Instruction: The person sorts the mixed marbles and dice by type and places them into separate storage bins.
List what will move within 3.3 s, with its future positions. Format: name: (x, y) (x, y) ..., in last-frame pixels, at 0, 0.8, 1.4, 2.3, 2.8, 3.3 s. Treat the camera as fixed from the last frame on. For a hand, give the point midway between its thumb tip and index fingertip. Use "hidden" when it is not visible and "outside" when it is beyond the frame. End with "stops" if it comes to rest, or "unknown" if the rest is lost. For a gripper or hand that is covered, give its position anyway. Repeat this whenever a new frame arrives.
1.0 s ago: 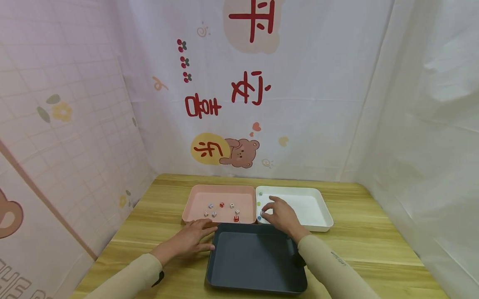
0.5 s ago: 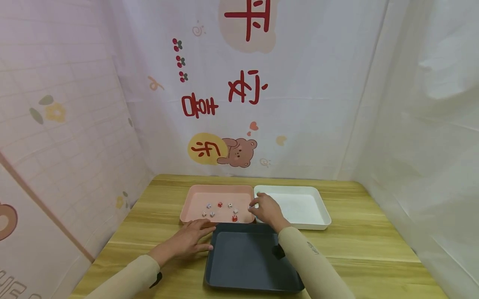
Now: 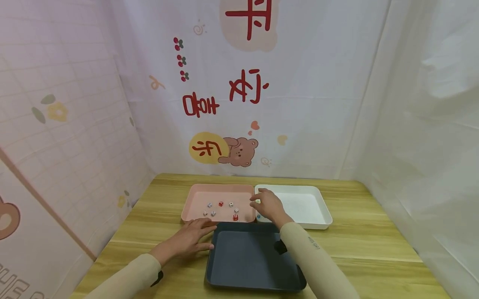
right hand: (251, 204) (272, 213) (281, 227) (289, 239) (289, 240) (284, 233)

